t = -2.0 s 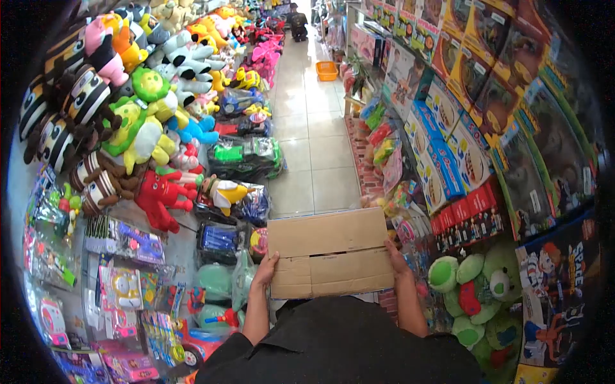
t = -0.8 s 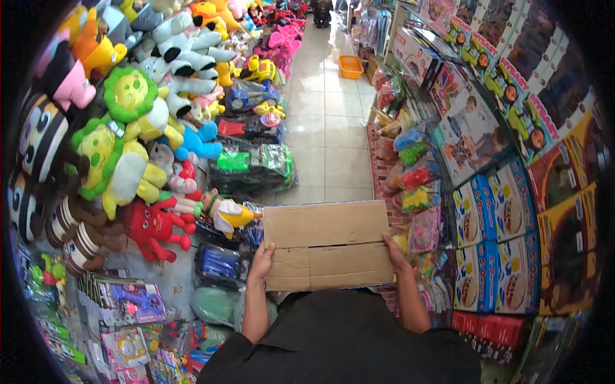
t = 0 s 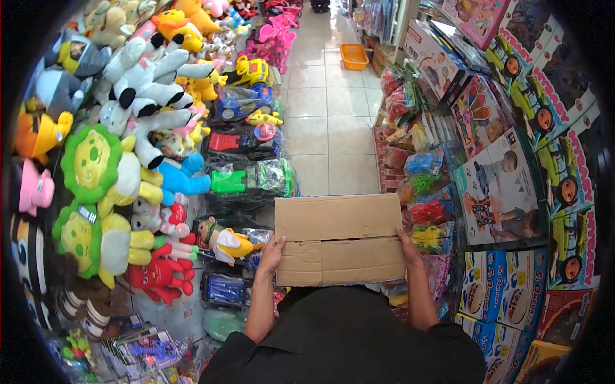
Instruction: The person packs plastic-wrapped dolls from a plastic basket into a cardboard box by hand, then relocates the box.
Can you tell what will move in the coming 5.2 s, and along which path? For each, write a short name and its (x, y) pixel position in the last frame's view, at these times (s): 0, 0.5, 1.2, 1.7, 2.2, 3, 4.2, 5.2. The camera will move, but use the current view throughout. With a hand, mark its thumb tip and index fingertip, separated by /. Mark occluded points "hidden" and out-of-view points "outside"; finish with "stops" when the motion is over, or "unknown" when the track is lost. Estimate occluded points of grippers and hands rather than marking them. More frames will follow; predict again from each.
brown cardboard box: (339, 240) (332, 178) (327, 154) (340, 135) (341, 135) (331, 137) (333, 148) (333, 148)
left hand: (285, 236)/(284, 227) (277, 164)/(280, 159) (277, 132)/(279, 130) (298, 113)/(296, 114) (305, 116)/(301, 118) (304, 129)/(302, 130) (324, 150)/(322, 154) (304, 169)/(302, 172)
right hand: (399, 229)/(390, 228) (388, 169)/(381, 171) (378, 143)/(374, 147) (388, 120)/(383, 124) (377, 121)/(381, 124) (353, 118)/(354, 125) (348, 139)/(349, 143) (345, 150)/(347, 153)

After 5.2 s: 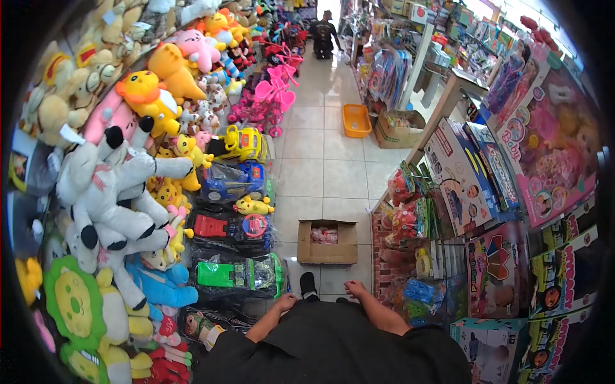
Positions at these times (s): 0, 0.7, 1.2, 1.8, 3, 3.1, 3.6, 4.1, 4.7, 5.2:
left hand: (297, 298)/(295, 298) (307, 354)/(303, 353) (315, 353)/(312, 350) outside outside outside outside outside outside outside
right hand: (343, 283)/(344, 284) (371, 343)/(373, 345) (368, 329)/(368, 329) (349, 373)/(351, 371) outside outside outside outside outside outside

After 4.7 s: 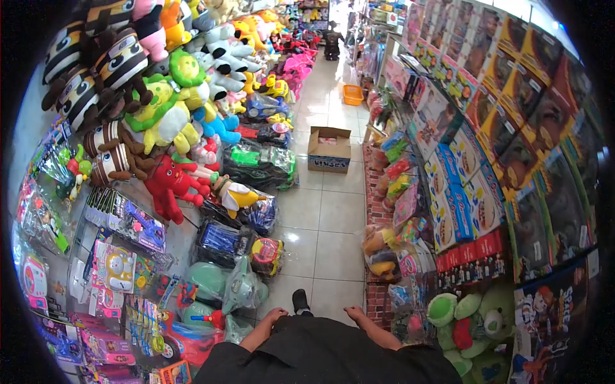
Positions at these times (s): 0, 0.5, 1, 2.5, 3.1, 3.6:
left hand: (290, 313)/(286, 312) (301, 347)/(296, 347) (290, 359)/(284, 356) outside outside outside
right hand: (343, 308)/(347, 310) (357, 354)/(362, 353) (356, 342)/(357, 343) outside outside outside

